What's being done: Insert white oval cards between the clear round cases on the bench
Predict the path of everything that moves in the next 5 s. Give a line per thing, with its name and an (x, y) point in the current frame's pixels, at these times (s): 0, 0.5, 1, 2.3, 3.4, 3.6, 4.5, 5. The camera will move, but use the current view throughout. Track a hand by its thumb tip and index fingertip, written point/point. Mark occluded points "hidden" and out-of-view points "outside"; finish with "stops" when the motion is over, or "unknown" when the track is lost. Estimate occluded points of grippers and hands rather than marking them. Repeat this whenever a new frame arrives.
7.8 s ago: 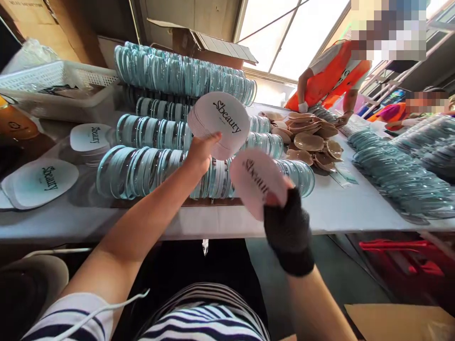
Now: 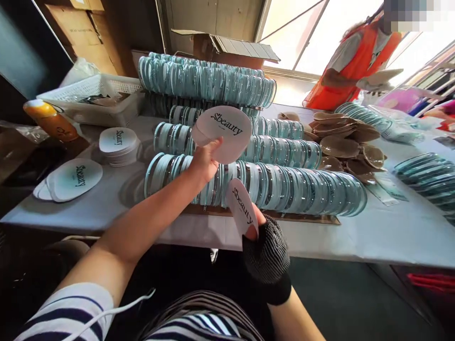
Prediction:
stack of white oval cards: (223, 134) (222, 134) (220, 135) (214, 125) (189, 129) (191, 131) (189, 132) (182, 136)
white oval card: (242, 207) (229, 190) (234, 183) hidden hidden hidden hidden hidden
white oval card: hidden hidden hidden hidden (235, 219) (215, 213) (213, 181) hidden
left hand: (224, 137)/(217, 127) (224, 140)/(217, 130) (222, 141)/(216, 129) (220, 145)/(210, 131) (191, 132)/(184, 121) (193, 136)/(187, 127) (190, 137)/(184, 125) (186, 144)/(185, 136)
right hand: (255, 227)/(253, 203) (237, 208)/(235, 188) (234, 197)/(235, 199) (248, 148)/(251, 121) (247, 232)/(256, 210) (218, 220)/(222, 197) (208, 204)/(207, 197) (209, 144)/(215, 120)

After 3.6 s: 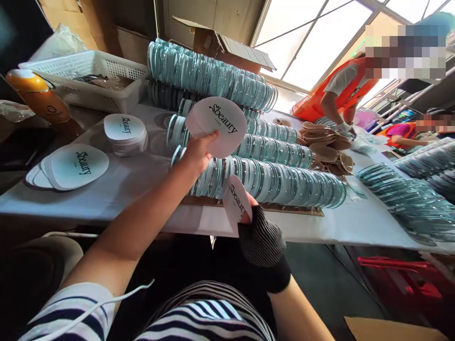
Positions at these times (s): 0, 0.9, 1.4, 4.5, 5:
stack of white oval cards: (217, 126) (214, 127) (213, 130) (220, 145) (178, 134)
white oval card: (237, 204) (228, 176) hidden hidden hidden
right hand: (242, 210)/(242, 189) (225, 196)/(221, 190) (239, 140)/(246, 119) (218, 152)/(247, 112) unknown

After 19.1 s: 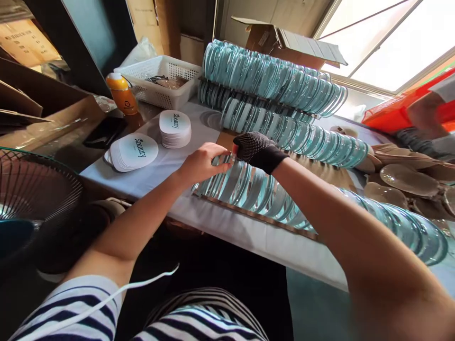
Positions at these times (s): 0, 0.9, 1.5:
left hand: (230, 165)/(232, 155) (248, 179)/(254, 167) (251, 182)/(257, 168)
right hand: (239, 151)/(236, 152) (268, 165)/(265, 157) (258, 162)/(247, 160)

